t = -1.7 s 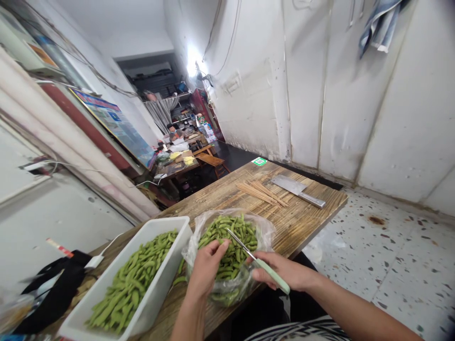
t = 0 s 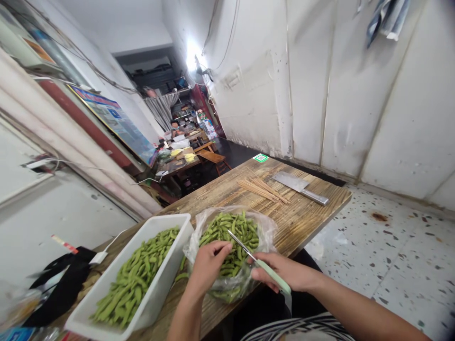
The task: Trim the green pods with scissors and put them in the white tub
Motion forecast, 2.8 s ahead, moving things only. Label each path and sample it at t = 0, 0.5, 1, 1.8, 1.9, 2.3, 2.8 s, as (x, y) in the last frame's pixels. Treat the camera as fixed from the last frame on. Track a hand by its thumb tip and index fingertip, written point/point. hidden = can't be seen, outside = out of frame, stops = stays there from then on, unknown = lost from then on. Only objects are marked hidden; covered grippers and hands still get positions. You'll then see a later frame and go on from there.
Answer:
left hand: (232, 244)/(236, 249) (233, 247)/(235, 251) (226, 237)/(224, 238) (235, 241)/(233, 254) (238, 243)/(235, 258) (224, 245)/(224, 259) (205, 241)/(204, 241)
right hand: (251, 275)/(250, 272) (252, 283)/(257, 276) (255, 268)/(252, 267) (251, 283)/(248, 264) (252, 284)/(248, 265) (252, 279)/(256, 275) (255, 268)/(254, 269)

